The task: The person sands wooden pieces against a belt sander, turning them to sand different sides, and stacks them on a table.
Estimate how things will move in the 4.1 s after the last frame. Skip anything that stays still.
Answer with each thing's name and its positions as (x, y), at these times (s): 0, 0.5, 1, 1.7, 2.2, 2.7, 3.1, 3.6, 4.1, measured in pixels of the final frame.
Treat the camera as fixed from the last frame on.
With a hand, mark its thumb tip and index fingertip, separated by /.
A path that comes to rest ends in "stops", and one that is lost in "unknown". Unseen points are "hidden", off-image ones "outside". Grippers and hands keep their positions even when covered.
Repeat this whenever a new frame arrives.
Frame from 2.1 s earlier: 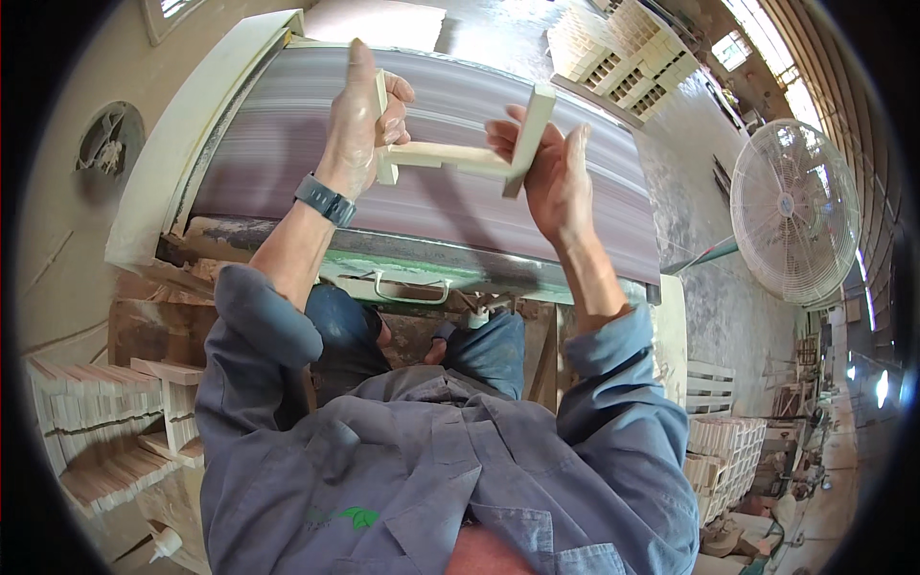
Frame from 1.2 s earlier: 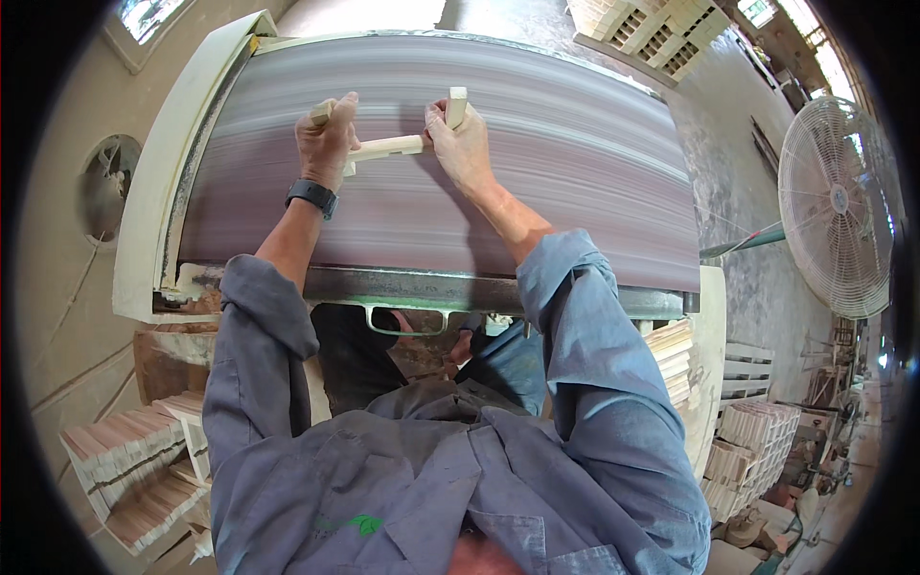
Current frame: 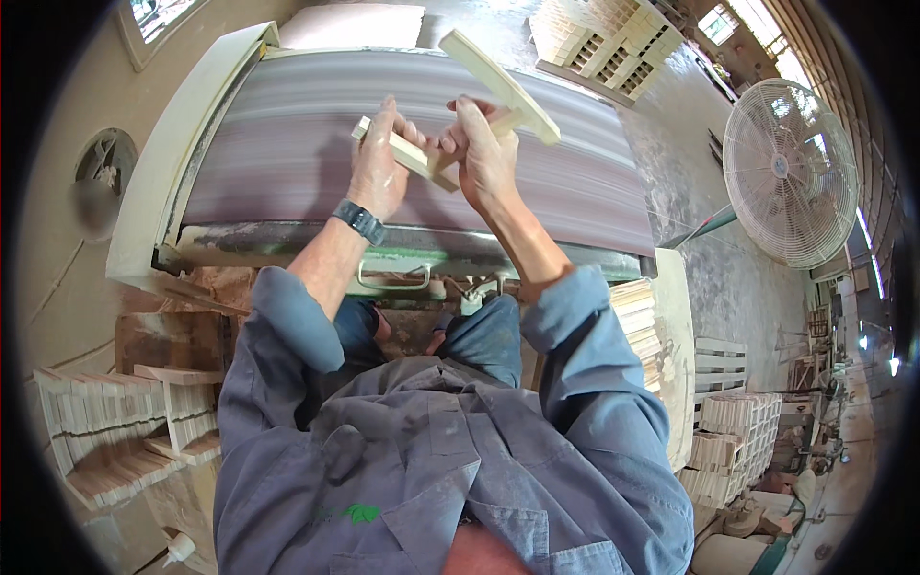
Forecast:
H-shaped wooden frame piece: (476, 138) (417, 120) (424, 119) (549, 185) (448, 162) (435, 117) (413, 119) (474, 123) (556, 171)
left hand: (389, 103)/(395, 128) (385, 180)/(375, 140) (404, 176)/(389, 136) (496, 231)/(496, 185) (405, 171)/(398, 158) (370, 141)/(339, 91) (389, 178)/(373, 137) (450, 178)/(432, 132) (511, 228)/(510, 177)
right hand: (461, 103)/(458, 104) (396, 105)/(392, 113) (404, 108)/(404, 123) (532, 166)/(526, 174) (477, 171)/(484, 135) (406, 114)/(407, 121) (395, 114)/(397, 120) (457, 117)/(456, 122) (539, 163)/(536, 167)

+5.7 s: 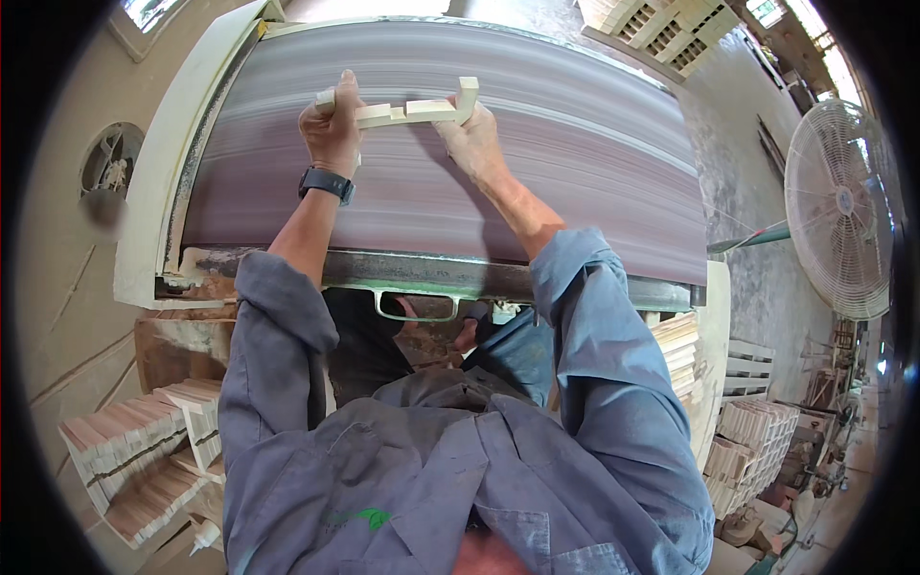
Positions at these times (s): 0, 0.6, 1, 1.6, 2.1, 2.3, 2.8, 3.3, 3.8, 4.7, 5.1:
H-shaped wooden frame piece: (398, 114) (476, 114) (512, 190) (241, 490) (188, 445) (193, 441) (194, 434) (190, 448) stops
left hand: (354, 76)/(362, 111) (434, 68)/(437, 99) (454, 164)/(474, 162) (296, 505)/(301, 479) (197, 421)/(190, 426) (195, 417)/(190, 424) (196, 410)/(193, 419) (193, 424)/(185, 434) outside outside outside
right hand: (434, 121)/(435, 118) (503, 119)/(504, 121) (540, 181)/(539, 178) (377, 291)/(391, 294) (423, 335)/(431, 331) (448, 336)/(451, 331) (462, 339)/(460, 338) (455, 359)/(451, 358) (429, 382)/(429, 380) (423, 393)/(423, 393) (434, 381)/(434, 384)

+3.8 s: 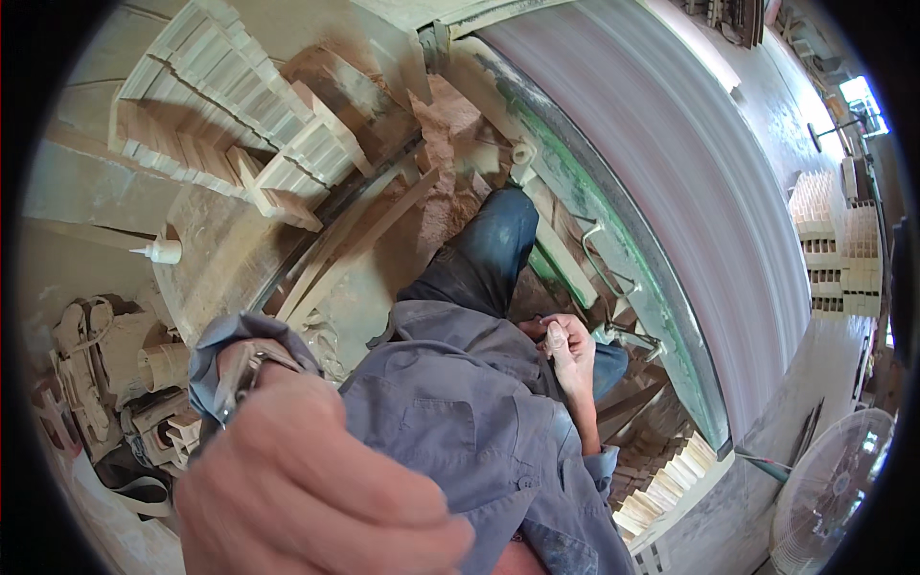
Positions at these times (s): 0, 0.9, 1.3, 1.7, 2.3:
left hand: outside (474, 476)/(511, 488) (443, 477)/(469, 489) (404, 393)/(433, 402) (443, 396)/(471, 420)
right hand: (552, 325)/(544, 325) (523, 330)/(517, 331) (542, 330)/(533, 332) (574, 334)/(564, 338) (567, 344)/(557, 347)

